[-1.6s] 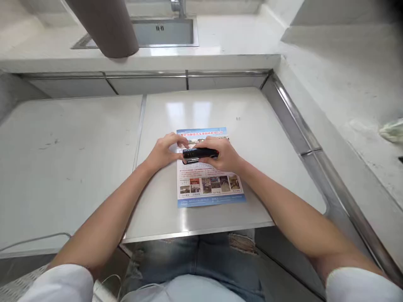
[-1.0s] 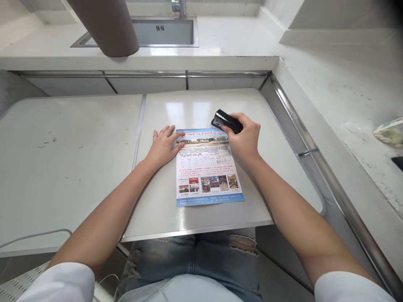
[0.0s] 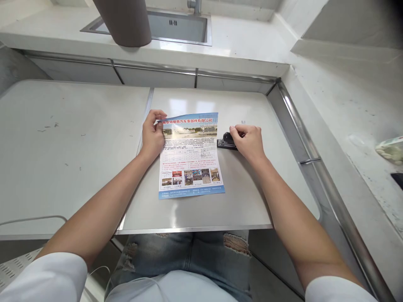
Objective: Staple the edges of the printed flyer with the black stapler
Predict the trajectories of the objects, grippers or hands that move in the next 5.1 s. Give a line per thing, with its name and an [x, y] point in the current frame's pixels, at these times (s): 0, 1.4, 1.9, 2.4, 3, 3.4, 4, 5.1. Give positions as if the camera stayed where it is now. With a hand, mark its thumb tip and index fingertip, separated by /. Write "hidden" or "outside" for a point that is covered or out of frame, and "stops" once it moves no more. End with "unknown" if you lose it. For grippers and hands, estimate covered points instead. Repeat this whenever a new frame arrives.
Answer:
black stapler: [229, 141] [215, 150] [226, 150] [234, 149] [200, 143] [197, 151] [239, 152] [243, 154]
printed flyer: [191, 155] [190, 158] [191, 159] [192, 160] [191, 162] [198, 161] [242, 161] [241, 160]
left hand: [168, 120]/[167, 117] [169, 123]/[171, 122] [168, 125]/[171, 125] [166, 127]/[171, 125] [171, 135]/[174, 124] [164, 131]/[166, 123] [163, 128]/[167, 126] [126, 112]/[120, 126]
right hand: [232, 128]/[234, 141] [218, 141]/[219, 150] [212, 142]/[216, 149] [232, 155]/[231, 150] [200, 148]/[203, 142] [202, 157]/[203, 155] [241, 161]/[240, 156] [235, 132]/[236, 121]

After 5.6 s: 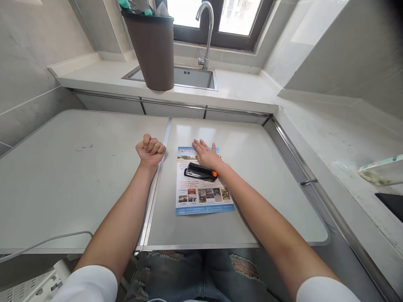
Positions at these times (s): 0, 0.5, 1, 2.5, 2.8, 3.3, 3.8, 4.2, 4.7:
black stapler: [201, 173] [185, 171] [185, 171] [219, 162] stops
printed flyer: [203, 180] [235, 178] stops
left hand: [150, 135]/[148, 148] [151, 134]/[149, 147] [154, 135]/[150, 147] [188, 157]/[193, 160] [208, 169]/[210, 158] [207, 167]/[207, 163] [207, 168]/[207, 163] [207, 166]/[206, 164] [208, 157]/[207, 155]
right hand: [198, 154]/[191, 143] [188, 147]/[184, 135] [244, 153]/[244, 160] [225, 166]/[223, 159] [228, 162]/[226, 154] [231, 161]/[228, 157] [235, 164]/[228, 159] [224, 167]/[224, 159] [229, 165]/[224, 159]

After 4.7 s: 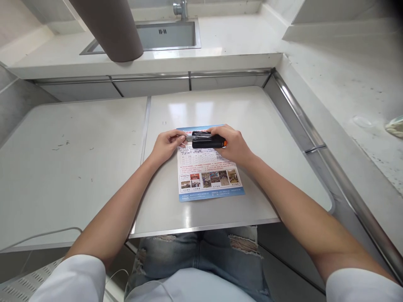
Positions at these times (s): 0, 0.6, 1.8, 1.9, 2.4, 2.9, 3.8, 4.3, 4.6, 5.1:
left hand: [187, 138]/[188, 136] [184, 134]/[190, 135] [186, 139]/[185, 144] [188, 141]/[187, 145] [193, 160]/[202, 151] [191, 155]/[198, 146] [168, 133]/[174, 132] [171, 132]/[173, 131] [177, 129]/[181, 128] [184, 136]/[186, 133]
right hand: [214, 144]/[208, 137] [209, 145]/[200, 142] [215, 150]/[216, 147] [212, 149]/[214, 142] [201, 151]/[196, 147] [209, 142]/[203, 139] [240, 124]/[236, 119] [243, 119]/[240, 112] [230, 124]/[224, 122] [219, 133]/[212, 129]

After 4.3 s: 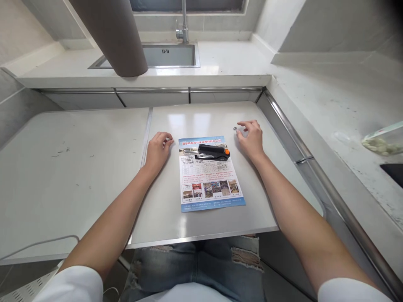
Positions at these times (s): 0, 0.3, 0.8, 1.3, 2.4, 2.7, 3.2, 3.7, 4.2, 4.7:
left hand: [173, 141]/[174, 140] [178, 139]/[182, 138] [185, 146]/[187, 143] [184, 143]/[186, 137] [190, 154]/[193, 152] [189, 155]/[191, 156] [190, 158]/[191, 157] [193, 157]/[193, 155] stops
right hand: [239, 131]/[237, 124] [227, 135]/[222, 134] [218, 144]/[211, 140] [217, 148]/[205, 144] [208, 158]/[204, 147] [209, 157]/[205, 147] [211, 158]/[208, 150] stops

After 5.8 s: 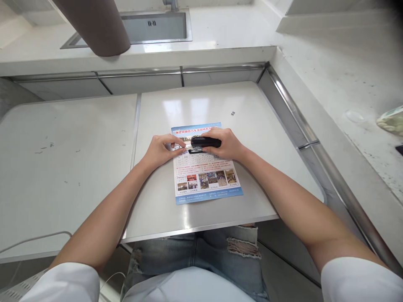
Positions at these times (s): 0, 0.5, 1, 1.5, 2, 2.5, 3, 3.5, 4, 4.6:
black stapler: [205, 144] [205, 145] [205, 144] [205, 143] [205, 144] [204, 145] [204, 144] [206, 145] [200, 153] [232, 117]
left hand: [187, 150]/[186, 148] [186, 150]/[186, 149] [181, 140]/[182, 139] [184, 143]/[183, 138] [186, 145]/[186, 142] [188, 150]/[190, 147] [187, 150]/[188, 148] [181, 152]/[181, 153] [186, 151]/[184, 150] [171, 139]/[179, 141]
right hand: [204, 150]/[199, 140] [204, 150]/[199, 140] [204, 150]/[199, 140] [204, 150]/[199, 140] [204, 150]/[199, 140] [204, 150]/[199, 140] [204, 150]/[199, 140] [205, 149]/[200, 140] [196, 158]/[192, 150] [230, 119]/[232, 114]

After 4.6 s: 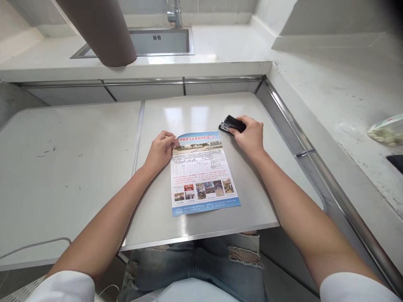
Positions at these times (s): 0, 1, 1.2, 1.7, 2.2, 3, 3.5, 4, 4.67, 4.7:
black stapler: [232, 125] [213, 151] [212, 152] [210, 154] [213, 152] [196, 150] [220, 153] [233, 151] [241, 151] [242, 152]
printed flyer: [202, 172] [186, 163] [186, 163] [186, 163] [186, 165] [192, 170] [221, 170] [235, 167] stops
left hand: [173, 145]/[180, 147] [159, 136]/[166, 136] [159, 137]/[166, 136] [160, 136]/[166, 136] [159, 138]/[166, 137] [169, 148]/[176, 140] [159, 141]/[164, 135] [152, 136]/[150, 137] [141, 125]/[139, 137] [140, 125]/[139, 137]
right hand: [230, 127]/[232, 122] [210, 143]/[218, 155] [211, 144]/[217, 156] [212, 147]/[214, 152] [208, 148]/[209, 151] [197, 155]/[198, 152] [224, 160]/[225, 155] [238, 164]/[238, 155] [227, 135]/[227, 124] [226, 136]/[226, 125]

